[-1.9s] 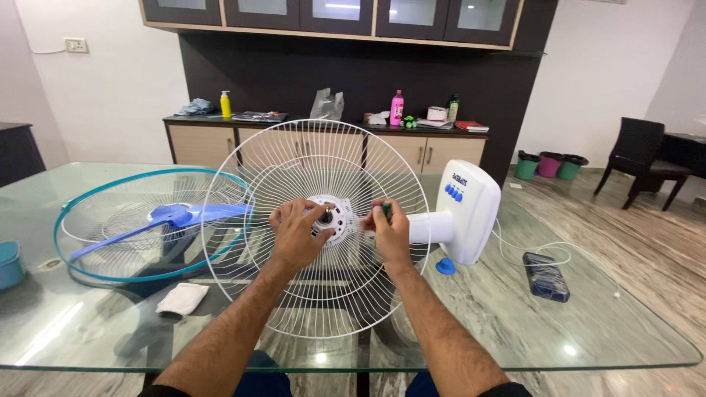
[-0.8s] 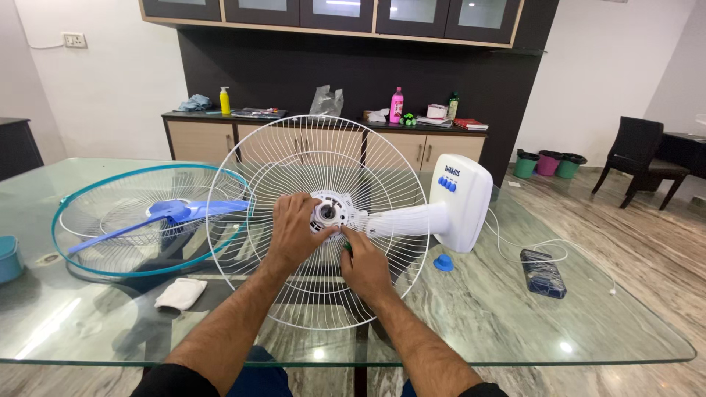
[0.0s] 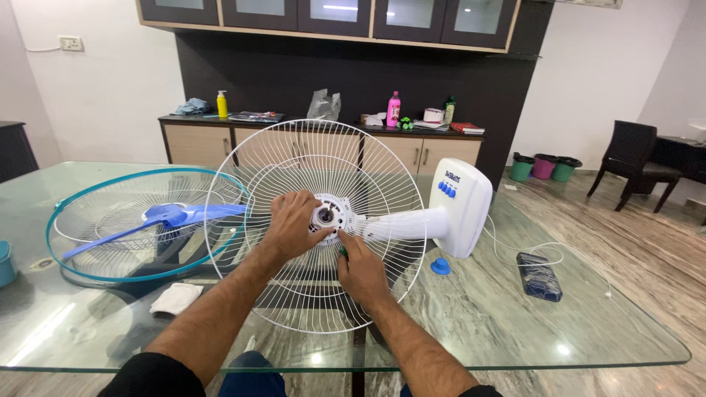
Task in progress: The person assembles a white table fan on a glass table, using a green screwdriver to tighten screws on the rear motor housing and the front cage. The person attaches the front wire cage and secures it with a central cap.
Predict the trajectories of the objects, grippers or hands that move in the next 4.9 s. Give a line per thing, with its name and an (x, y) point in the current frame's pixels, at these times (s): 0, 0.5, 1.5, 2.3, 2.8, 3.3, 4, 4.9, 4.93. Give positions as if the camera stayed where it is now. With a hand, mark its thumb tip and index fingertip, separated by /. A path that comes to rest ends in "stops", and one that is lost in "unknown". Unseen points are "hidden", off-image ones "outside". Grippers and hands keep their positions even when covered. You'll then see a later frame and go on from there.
white table fan with rear wire cage: (350, 221) (350, 218) (315, 210) (311, 198) (305, 193) (309, 192) (313, 187) (307, 192) (306, 191)
green screwdriver: (343, 250) (373, 233) (471, 213) (426, 261) (470, 246) (445, 249) (457, 252) (449, 262) (449, 262)
left hand: (331, 233)/(319, 205) (334, 230)/(324, 201) (289, 215)/(268, 193) (281, 269)/(315, 241) (282, 259)/(297, 231) (391, 222)/(379, 173) (318, 190)/(312, 153) (309, 202)/(305, 161) (308, 202)/(305, 161)
right hand: (342, 256)/(341, 231) (365, 230)/(363, 225) (456, 205)/(466, 201) (371, 252)/(403, 220) (466, 236)/(460, 233) (462, 238)/(450, 234) (447, 243)/(443, 240) (464, 241)/(447, 255) (464, 241)/(446, 255)

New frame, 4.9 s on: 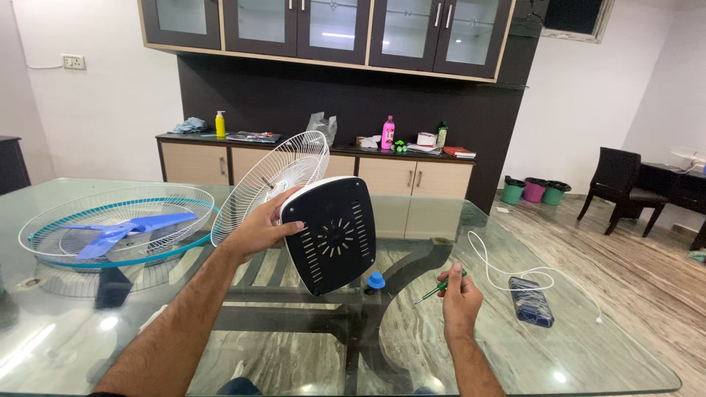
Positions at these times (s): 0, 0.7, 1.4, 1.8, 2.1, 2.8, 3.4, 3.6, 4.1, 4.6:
green screwdriver: (441, 286) (438, 284) (438, 285) (390, 279) (337, 239) (327, 234) (317, 229) stops
left hand: (302, 228)/(299, 186) (301, 228)/(298, 189) (302, 233)/(299, 192) (323, 232)/(330, 196) (322, 229)/(329, 193) (325, 241)/(328, 195) (316, 242)/(317, 197) stops
right hand: (455, 264)/(439, 279) (454, 264)/(435, 276) (453, 263)/(437, 272) (402, 263)/(402, 260) (334, 243)/(334, 229) (333, 244)/(331, 229) (332, 244)/(325, 228) (326, 240)/(324, 231) (325, 242)/(325, 231) (320, 228)/(317, 242)

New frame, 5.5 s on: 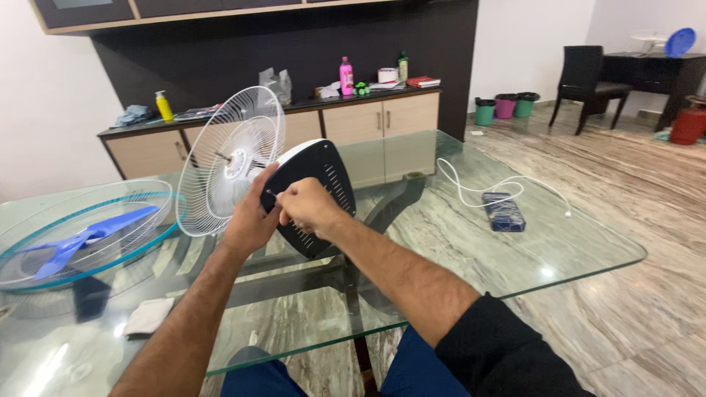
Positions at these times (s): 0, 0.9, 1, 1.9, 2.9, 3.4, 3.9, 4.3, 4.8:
white table fan with rear wire cage: (265, 174) (261, 174) (261, 175) (263, 188) (254, 177) (244, 187) stops
green screwdriver: (276, 196) (275, 195) (277, 194) (279, 198) (356, 232) (354, 234) (328, 191) (331, 188) (314, 174)
left hand: (284, 204)/(271, 162) (281, 208)/(275, 161) (284, 210)/(275, 168) (291, 215)/(279, 171) (303, 176)/(311, 143) (301, 177)/(307, 160) (304, 178)/(310, 160) stops
right hand: (277, 196)/(277, 207) (280, 193)/(277, 210) (278, 192)/(284, 210) (279, 199)/(291, 214) (358, 235)/(352, 229) (353, 238)/(350, 233) (326, 189)/(319, 174) (327, 188)/(320, 173) (326, 187)/(326, 181)

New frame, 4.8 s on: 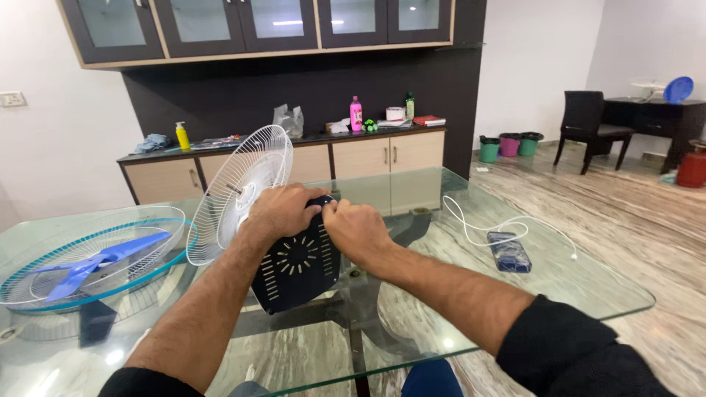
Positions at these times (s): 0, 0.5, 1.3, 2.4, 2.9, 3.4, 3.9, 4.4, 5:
white table fan with rear wire cage: (265, 216) (263, 220) (262, 219) (281, 216) (295, 219) (302, 234) (310, 234) (310, 229) (317, 229)
green screwdriver: (329, 205) (335, 207) (358, 263) (436, 243) (373, 261) (400, 252) (389, 232) (318, 264) (327, 265)
left hand: (320, 211)/(326, 193) (318, 209)/(323, 190) (277, 235)/(272, 206) (298, 252)/(289, 238) (314, 290)/(312, 274) (360, 298)/(346, 295) (288, 248)/(271, 221) (291, 246)/(272, 221) (182, 210)/(183, 204)
right hand: (340, 218)/(340, 212) (337, 209)/(331, 210) (358, 269)/(361, 260) (428, 240)/(430, 239) (374, 267)/(374, 260) (387, 256)/(392, 252) (379, 244)/(376, 236) (316, 292)/(309, 278) (323, 290)/(319, 274)

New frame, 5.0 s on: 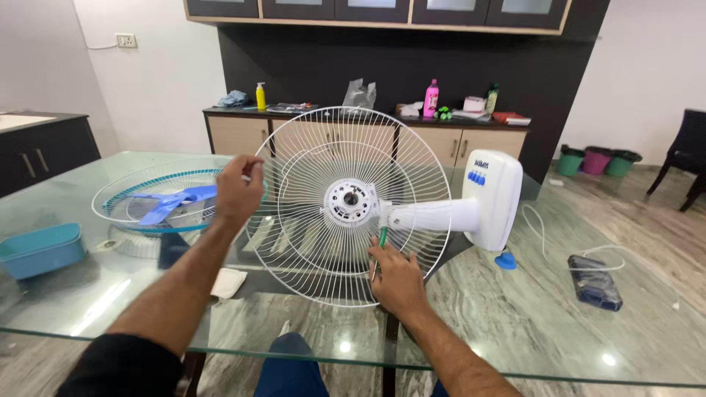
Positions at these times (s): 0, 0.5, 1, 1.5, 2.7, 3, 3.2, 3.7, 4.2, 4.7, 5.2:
white table fan with rear wire cage: (377, 208) (374, 204) (373, 207) (372, 205) stops
green screwdriver: (381, 245) (377, 244) (376, 245) (376, 242) (371, 238) (374, 241) (373, 240) (367, 240) (368, 234) (372, 241) (370, 244)
left hand: (261, 167)/(262, 162) (355, 220)/(335, 192) (355, 218)/(341, 193) (351, 214)/(339, 189) (359, 200)/(327, 203) (351, 212)/(341, 186) (351, 212)/(335, 192) (350, 202)/(323, 187) (347, 207)/(331, 182) (357, 198)/(327, 197) (346, 215)/(332, 189)

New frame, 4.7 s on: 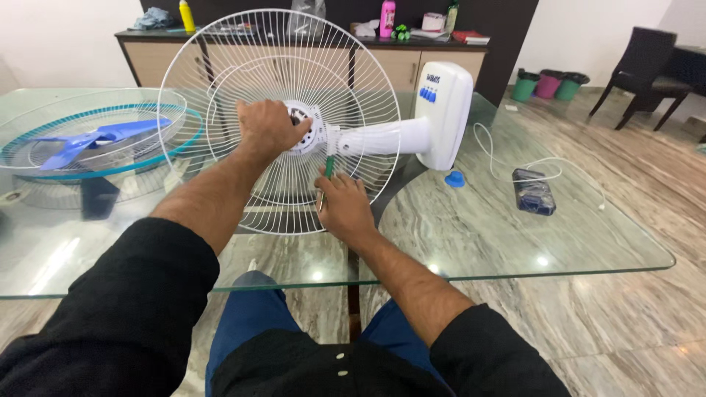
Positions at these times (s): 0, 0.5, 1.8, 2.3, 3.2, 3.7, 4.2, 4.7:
white table fan with rear wire cage: (324, 132) (321, 134) (322, 143) (322, 150) (318, 146) (320, 142) (319, 147) (319, 149)
green screwdriver: (328, 173) (326, 176) (320, 152) stops
left hand: (309, 127)/(275, 128) (298, 147)/(280, 119) (303, 155)/(286, 117) (304, 156)/(282, 128) (311, 154)/(274, 135) (303, 154)/(275, 126) (297, 159)/(279, 122) (298, 155)/(269, 128)
right hand: (320, 200)/(316, 185) (319, 205)/(316, 189) (305, 191)/(307, 161) (304, 195)/(306, 163) (303, 193)/(308, 162) (306, 191)/(309, 161) (306, 193)/(309, 160) (304, 195)/(306, 164)

